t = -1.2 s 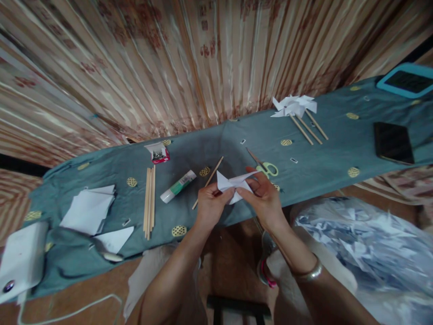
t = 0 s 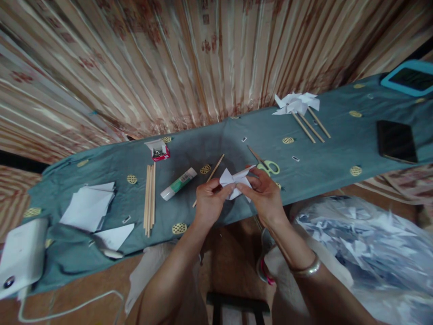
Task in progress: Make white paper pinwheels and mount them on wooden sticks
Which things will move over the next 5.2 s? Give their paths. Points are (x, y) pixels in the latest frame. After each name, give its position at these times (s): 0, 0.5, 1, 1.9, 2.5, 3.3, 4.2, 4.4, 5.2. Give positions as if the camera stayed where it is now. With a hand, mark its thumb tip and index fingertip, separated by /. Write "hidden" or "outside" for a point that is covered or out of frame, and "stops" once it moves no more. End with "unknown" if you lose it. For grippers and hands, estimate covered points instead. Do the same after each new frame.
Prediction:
white paper pinwheel: (235, 181) (235, 182) (235, 183) (235, 182) (237, 183) (245, 186) (253, 212) (263, 218) (258, 222)
wooden stick: (209, 180) (209, 180) (209, 180) (209, 180) (209, 180) (210, 177) (242, 205) (243, 214) (239, 209)
left hand: (235, 185)/(233, 188) (234, 185)/(231, 190) (234, 185)/(231, 189) (235, 185)/(233, 184) (240, 188)/(236, 187) (216, 172)/(220, 169) (249, 209)/(245, 209) (252, 215)/(251, 218) (243, 211)/(245, 207)
right hand: (238, 184)/(247, 170) (237, 184)/(246, 170) (236, 183)/(246, 170) (236, 182)/(247, 169) (238, 187)/(244, 175) (250, 187)/(254, 178) (266, 217)/(272, 204) (276, 224)/(279, 212) (271, 225)/(265, 217)

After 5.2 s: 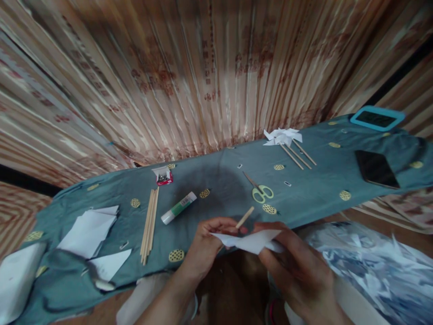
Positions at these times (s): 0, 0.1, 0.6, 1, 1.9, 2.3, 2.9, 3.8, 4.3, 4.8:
white paper pinwheel: (250, 241) (250, 242) (250, 248) (252, 246) (250, 215) (242, 219) (225, 231) stops
wooden stick: (235, 231) (236, 234) (241, 232) (245, 232) (230, 242) (228, 268) (226, 289) (227, 289) (230, 290) (231, 292)
left hand: (239, 232)/(241, 229) (239, 239)/(242, 234) (239, 237)/(243, 240) (242, 237)/(243, 242) (238, 228)/(242, 224) (242, 248)/(238, 234) (231, 262)/(226, 251) (230, 260)/(227, 253) stops
right hand: (262, 245)/(255, 235) (262, 241)/(254, 235) (267, 247)/(253, 242) (270, 243)/(258, 241) (254, 212)/(258, 214) (246, 219)/(248, 213) (226, 231)/(227, 222) stops

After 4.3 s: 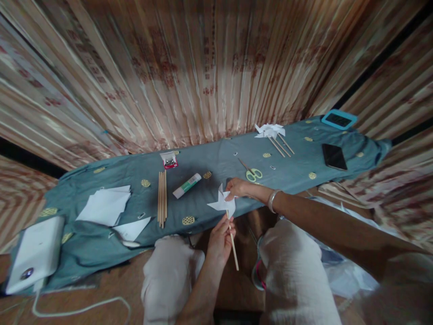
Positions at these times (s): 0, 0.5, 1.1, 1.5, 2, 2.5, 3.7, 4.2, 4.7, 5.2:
white paper pinwheel: (225, 203) (224, 202) (223, 202) (224, 202) (224, 201) (225, 201) (232, 154) (223, 147) (232, 151) (241, 156)
wooden stick: (232, 237) (233, 238) (233, 237) (233, 237) (231, 236) (229, 237) (233, 186) (230, 175) (233, 181) (237, 187)
left hand: (232, 220)/(230, 215) (233, 220)/(230, 215) (232, 221)/(230, 216) (236, 228)/(235, 220) (233, 227)/(234, 220) (232, 228)/(233, 221) (238, 178)/(235, 179) (234, 171)/(230, 171) unknown

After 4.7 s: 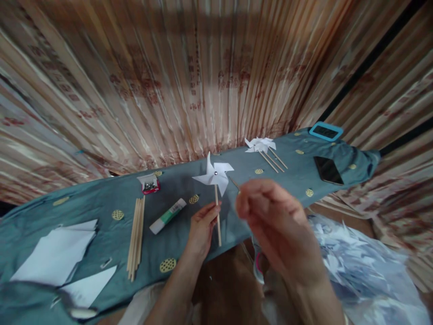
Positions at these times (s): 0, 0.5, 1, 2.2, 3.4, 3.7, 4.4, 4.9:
white paper pinwheel: (218, 176) (229, 181) (232, 183) (249, 195) (253, 198) (261, 206) (260, 205) (257, 203)
wooden stick: (221, 212) (225, 220) (226, 222) (233, 230) (234, 234) (236, 241) (235, 240) (235, 237)

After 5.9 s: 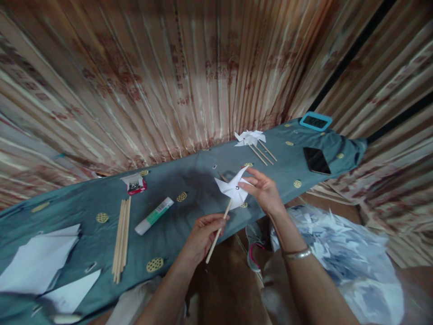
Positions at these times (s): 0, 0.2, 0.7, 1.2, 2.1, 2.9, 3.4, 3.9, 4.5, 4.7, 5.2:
white paper pinwheel: (235, 188) (234, 188) (235, 188) (230, 184) (229, 183) (226, 181) (224, 180) (225, 181) (223, 181) (226, 184) (228, 188)
wooden stick: (220, 227) (221, 227) (222, 226) (222, 225) (220, 221) (219, 219) (218, 219) (218, 220) (216, 219) (216, 223) (217, 228)
left hand: (229, 221)/(229, 219) (229, 221)/(230, 218) (230, 221)/(231, 218) (229, 218)/(229, 215) (227, 216)/(225, 211) (225, 214)/(223, 209) (224, 213)/(222, 208) (224, 215)/(223, 210) (223, 214)/(221, 209) (224, 217)/(221, 213) (224, 224)/(223, 218)
right hand: (238, 184)/(241, 169) (238, 187)/(241, 170) (238, 186)/(241, 173) (233, 185)/(240, 173) (237, 180)/(239, 183) (229, 186)/(232, 186) (233, 180)/(229, 186) (231, 183)/(232, 187) (235, 179)/(234, 184) (241, 176)/(242, 181) (237, 186)/(237, 184)

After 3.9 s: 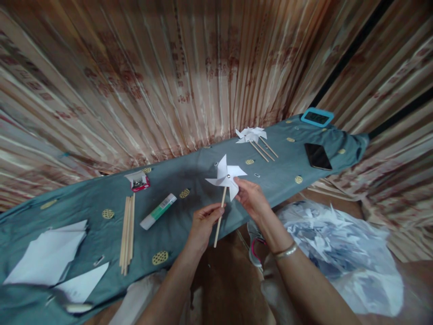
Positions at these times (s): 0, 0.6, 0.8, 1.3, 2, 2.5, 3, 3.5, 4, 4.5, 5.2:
white paper pinwheel: (227, 177) (225, 176) (228, 180) (230, 183) (230, 183) (228, 182) (225, 182) (222, 181) (226, 183) (226, 185) (220, 182)
wooden stick: (221, 214) (219, 214) (219, 217) (219, 222) (219, 223) (218, 222) (216, 221) (214, 220) (215, 224) (215, 224) (212, 222)
left hand: (227, 209)/(225, 205) (226, 208)/(223, 204) (226, 212)/(224, 208) (227, 217)/(225, 213) (228, 218)/(224, 212) (225, 217)/(222, 211) (223, 216)/(221, 212) (222, 216)/(219, 209) (222, 218)/(220, 213) (222, 220)/(220, 214) (219, 218)/(217, 212)
right hand: (233, 178)/(234, 183) (237, 174)/(236, 180) (242, 172)/(244, 176) (239, 181)/(239, 179) (234, 188)/(235, 185) (234, 186)/(233, 185) (236, 184)/(236, 186) (228, 187)/(230, 188) (240, 176)/(240, 180) (236, 182)/(236, 182) (226, 188)/(229, 184)

